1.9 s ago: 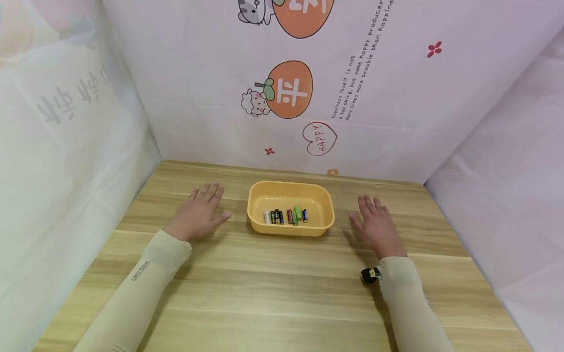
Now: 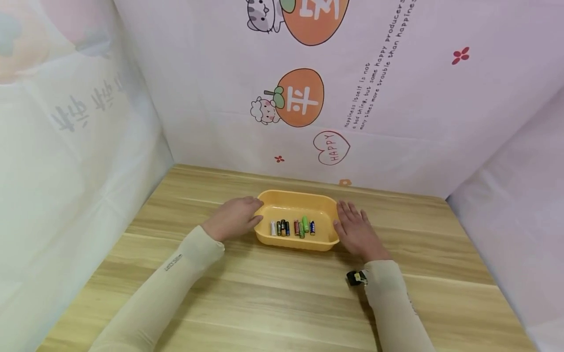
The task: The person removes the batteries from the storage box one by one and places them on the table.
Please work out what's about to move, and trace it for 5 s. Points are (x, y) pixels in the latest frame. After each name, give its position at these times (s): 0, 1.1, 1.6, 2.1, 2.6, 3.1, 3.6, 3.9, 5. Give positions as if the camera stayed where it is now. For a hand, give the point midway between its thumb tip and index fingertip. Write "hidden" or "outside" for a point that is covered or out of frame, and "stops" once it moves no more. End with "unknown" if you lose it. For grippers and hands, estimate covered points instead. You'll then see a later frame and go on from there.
white battery: (273, 229) (273, 229) (273, 229) (273, 229) hidden hidden hidden hidden (290, 214)
left hand: (268, 211) (285, 218) (280, 224) (279, 223) (279, 225) (282, 225) (286, 225) (288, 226) (298, 213)

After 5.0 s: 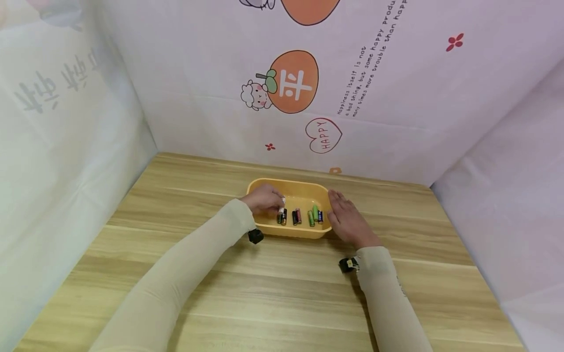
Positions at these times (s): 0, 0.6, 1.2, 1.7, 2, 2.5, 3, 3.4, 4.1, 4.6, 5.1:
white battery: (282, 204) (280, 200) (274, 197) (265, 195) (260, 193) (249, 192) (238, 194) (233, 197) (226, 199) (223, 202) (221, 204)
left hand: (290, 203) (289, 197) (282, 193) (273, 191) (266, 189) (258, 188) (245, 190) (240, 192) (233, 194) (230, 198) (228, 201)

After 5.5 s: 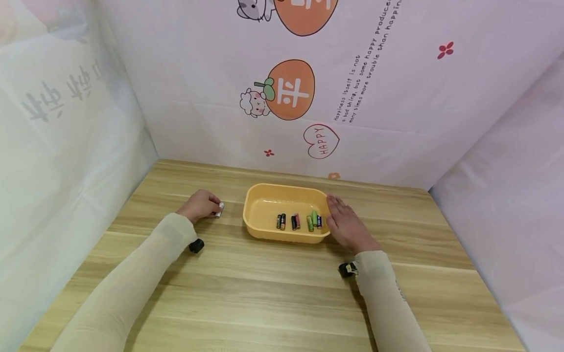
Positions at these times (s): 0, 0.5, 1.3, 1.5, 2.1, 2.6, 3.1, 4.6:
left hand: (227, 208) (227, 208) (226, 207) (226, 208) (227, 207) (226, 201) (233, 192) (278, 200)

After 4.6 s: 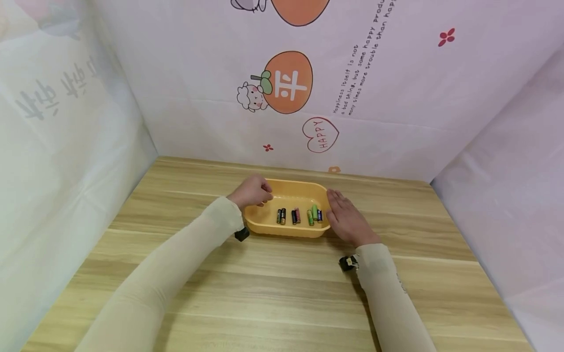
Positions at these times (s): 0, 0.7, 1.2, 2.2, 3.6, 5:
left hand: (277, 195) (284, 205) (280, 211) (285, 213) (290, 212) (288, 203)

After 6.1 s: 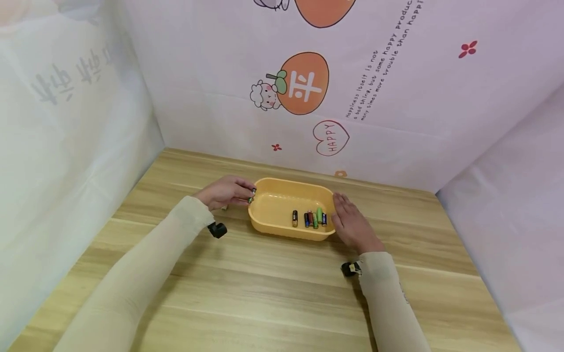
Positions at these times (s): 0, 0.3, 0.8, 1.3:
dark green and gold battery: (252, 196) (238, 193) (219, 193) (210, 192)
left hand: (260, 192) (246, 190) (226, 189) (217, 188)

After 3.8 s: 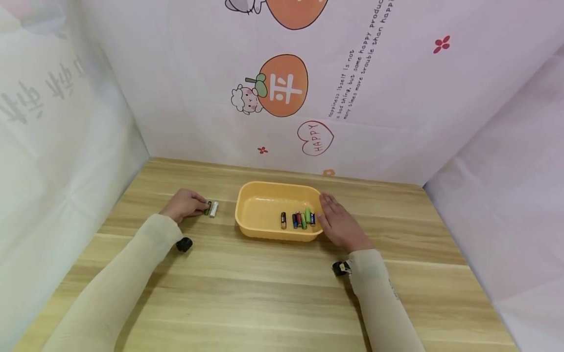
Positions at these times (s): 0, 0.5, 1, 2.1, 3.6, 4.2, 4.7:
left hand: (213, 205) (211, 203) (213, 195) (247, 188) (283, 202) (288, 212) (288, 218)

